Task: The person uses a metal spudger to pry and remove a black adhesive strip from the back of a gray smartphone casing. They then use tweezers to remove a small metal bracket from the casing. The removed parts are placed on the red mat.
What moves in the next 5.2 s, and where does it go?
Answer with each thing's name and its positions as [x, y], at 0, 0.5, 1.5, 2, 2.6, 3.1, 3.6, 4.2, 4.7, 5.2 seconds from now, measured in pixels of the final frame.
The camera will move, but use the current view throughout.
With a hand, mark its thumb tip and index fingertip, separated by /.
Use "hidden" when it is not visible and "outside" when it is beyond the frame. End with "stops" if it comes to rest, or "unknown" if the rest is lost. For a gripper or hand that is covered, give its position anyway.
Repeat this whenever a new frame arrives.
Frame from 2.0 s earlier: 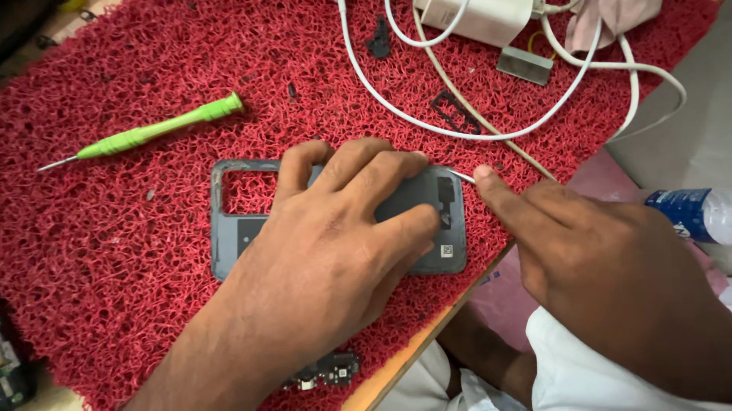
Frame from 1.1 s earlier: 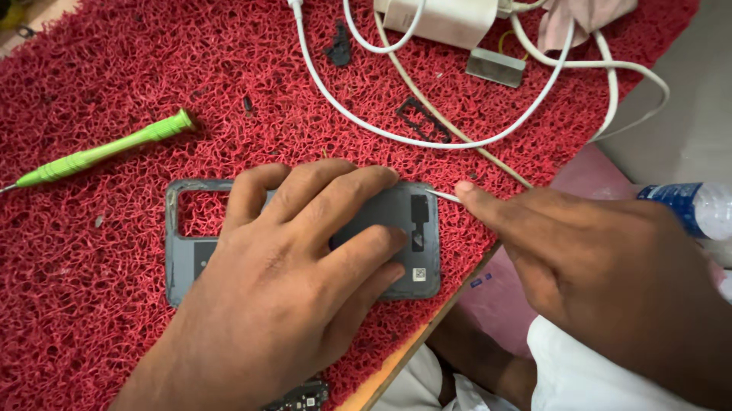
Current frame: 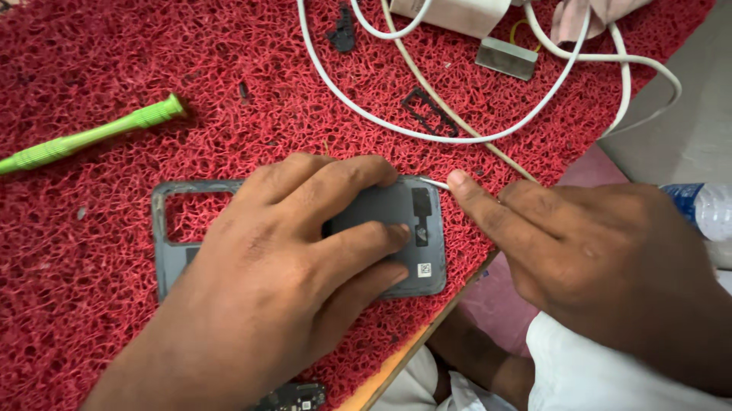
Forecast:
metal tweezers: [446, 186] [486, 204] [483, 208] [476, 208] [486, 208] [484, 206] [501, 207] [479, 207] [469, 209] [468, 209]
left hand: [399, 281]/[391, 247] [382, 309]/[392, 268] [388, 309]/[400, 276] [402, 304]/[403, 265] [405, 304]/[402, 262] [404, 307]/[402, 263] [402, 307]/[399, 262] [401, 299]/[403, 258] [405, 307]/[412, 263] [405, 309]/[409, 270]
right hand: [520, 246]/[467, 191] [541, 249]/[499, 187] [533, 251]/[496, 195] [534, 260]/[505, 220] [509, 234]/[501, 198] [497, 224]/[494, 194] [518, 219]/[508, 191] [511, 255]/[489, 206] [522, 249]/[487, 209] [516, 242]/[485, 205]

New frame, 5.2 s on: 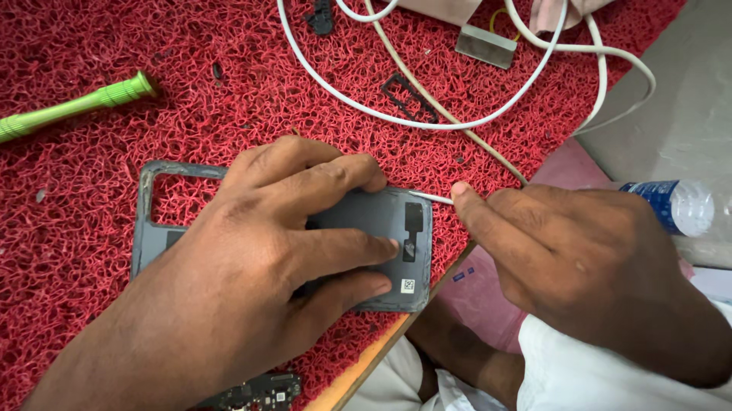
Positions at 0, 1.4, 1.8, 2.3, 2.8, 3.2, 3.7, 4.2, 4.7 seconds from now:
metal tweezers: [450, 201] [478, 205] [476, 200] [475, 196] [469, 200] [463, 203] [473, 224] [484, 228] [487, 230]
left hand: [382, 301]/[388, 260] [373, 306]/[376, 259] [375, 300]/[374, 256] [373, 298]/[373, 258] [372, 296]/[371, 259] [370, 306]/[368, 261] [360, 334]/[370, 282] [361, 338]/[371, 297] [367, 327]/[370, 282]
right hand: [496, 235]/[466, 196] [490, 224]/[489, 196] [490, 214]/[489, 190] [518, 228]/[482, 177] [502, 220]/[476, 190] [490, 230]/[469, 193] [495, 239]/[476, 207] [494, 245]/[481, 211] [494, 253]/[483, 212]

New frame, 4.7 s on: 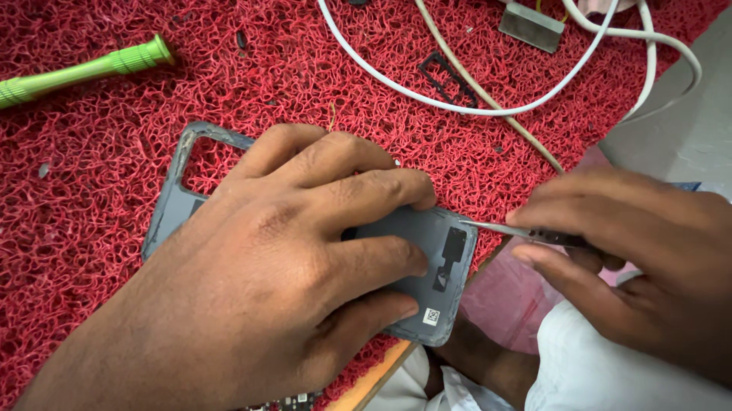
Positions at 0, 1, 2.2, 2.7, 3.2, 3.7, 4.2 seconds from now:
gray phone back cover: [312, 234] [311, 232] [313, 234] [315, 237] [391, 266] [343, 186] [311, 159]
left hand: [403, 332]/[408, 285] [405, 328]/[406, 275] [408, 333]/[409, 279] [399, 336]/[410, 288] [451, 295]/[488, 242] [376, 175]/[408, 138] [400, 203]/[455, 175]
right hand: [527, 256]/[518, 213] [523, 255]/[514, 220] [521, 253]/[515, 216] [515, 260]/[509, 221] [506, 240]/[492, 206] [472, 152]/[459, 112] [448, 175]/[435, 129]

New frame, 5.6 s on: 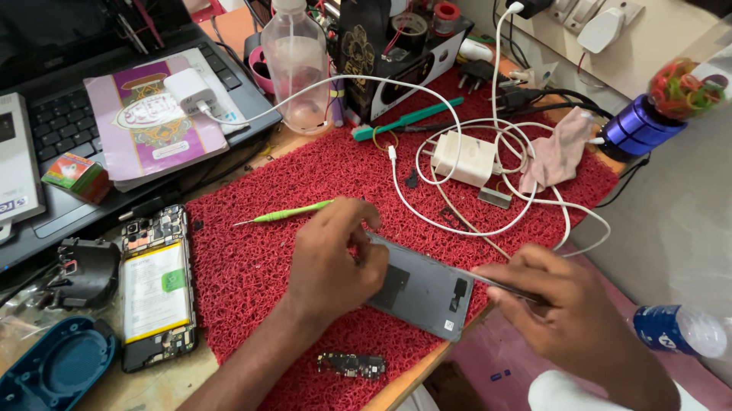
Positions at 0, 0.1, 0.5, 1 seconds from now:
metal tweezers: [503, 288] [495, 280] [452, 269] [500, 308]
left hand: [386, 245]/[384, 225] [391, 255]/[391, 237] [446, 272]/[451, 264] [418, 251]/[422, 248]
right hand: [488, 296]/[472, 271] [493, 293]/[480, 266] [470, 291]/[461, 276] [485, 311]/[476, 303]

